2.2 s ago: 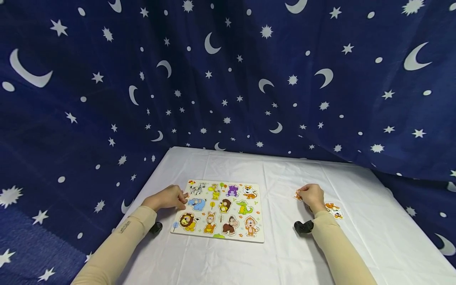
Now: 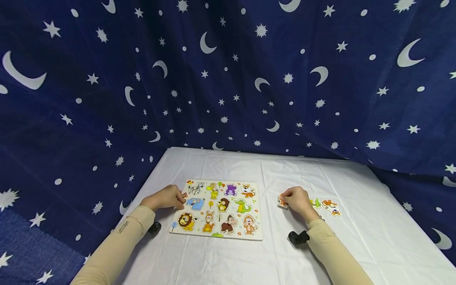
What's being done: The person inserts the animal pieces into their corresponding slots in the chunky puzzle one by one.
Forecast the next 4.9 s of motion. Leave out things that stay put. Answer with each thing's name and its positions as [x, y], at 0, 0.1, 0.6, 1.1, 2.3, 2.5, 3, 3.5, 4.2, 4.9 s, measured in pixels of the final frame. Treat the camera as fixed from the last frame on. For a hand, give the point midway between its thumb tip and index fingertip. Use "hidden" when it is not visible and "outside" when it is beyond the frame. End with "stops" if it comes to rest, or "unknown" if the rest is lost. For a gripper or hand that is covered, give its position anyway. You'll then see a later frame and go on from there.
orange monkey puzzle piece: [283, 201] [282, 201] [277, 205] [273, 207] [254, 219] [253, 220] [250, 221] [249, 223] stops
right hand: [289, 200] [288, 201] [282, 204] [278, 208] [259, 219] [257, 220] [254, 224] [253, 226] stops

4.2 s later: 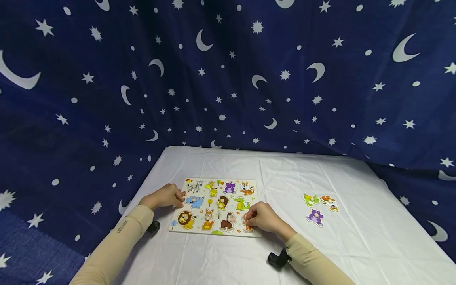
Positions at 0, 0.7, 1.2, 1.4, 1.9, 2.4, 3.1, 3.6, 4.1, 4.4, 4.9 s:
right hand: [252, 226] [252, 226] [252, 226] [253, 225] [269, 218] [285, 218] [305, 216] [319, 215] stops

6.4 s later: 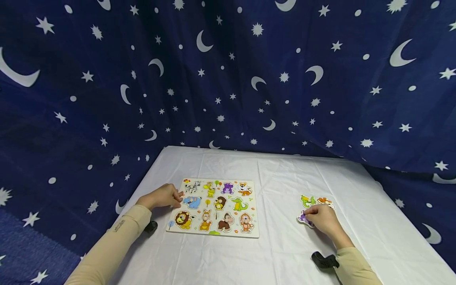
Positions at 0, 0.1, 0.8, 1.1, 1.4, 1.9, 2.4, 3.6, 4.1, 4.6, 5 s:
purple hippo puzzle piece: [305, 218] [304, 218] [297, 217] [294, 215] [290, 215] [285, 214] [278, 213] [269, 208] [264, 206] [261, 206] [259, 205]
right hand: [313, 219] [312, 219] [305, 217] [302, 217] [298, 216] [292, 215] [285, 213] [275, 208] [270, 206] [267, 206] [266, 204]

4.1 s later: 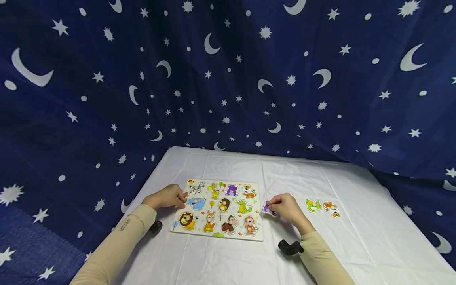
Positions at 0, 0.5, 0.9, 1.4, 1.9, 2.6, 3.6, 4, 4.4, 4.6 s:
purple hippo puzzle piece: [269, 209] [265, 208] [264, 207] [261, 206] [258, 204] [253, 201] [246, 196] [241, 195] [238, 192] [236, 191]
right hand: [275, 209] [272, 209] [270, 207] [266, 205] [264, 204] [258, 202] [249, 197] [246, 194] [243, 192] [241, 192]

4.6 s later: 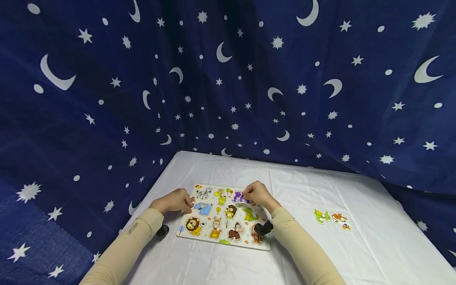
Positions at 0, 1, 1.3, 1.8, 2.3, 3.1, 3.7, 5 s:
right hand: [249, 198] [244, 198] [243, 197] [241, 197] [241, 198] [259, 193] [280, 197] [329, 213]

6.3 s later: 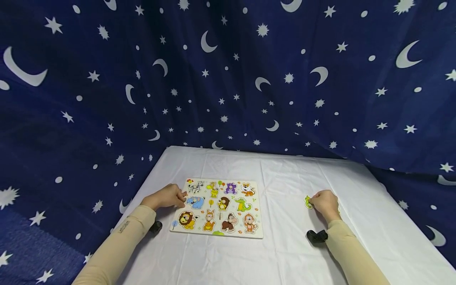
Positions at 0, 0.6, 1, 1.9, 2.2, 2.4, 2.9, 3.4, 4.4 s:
green crocodile puzzle piece: [310, 203] [306, 202] [300, 202] [289, 203] [285, 203] [282, 204] [274, 204] [269, 205] [260, 205]
right hand: [320, 204] [317, 203] [309, 202] [295, 204] [292, 204] [289, 205] [280, 206] [275, 206] [265, 205]

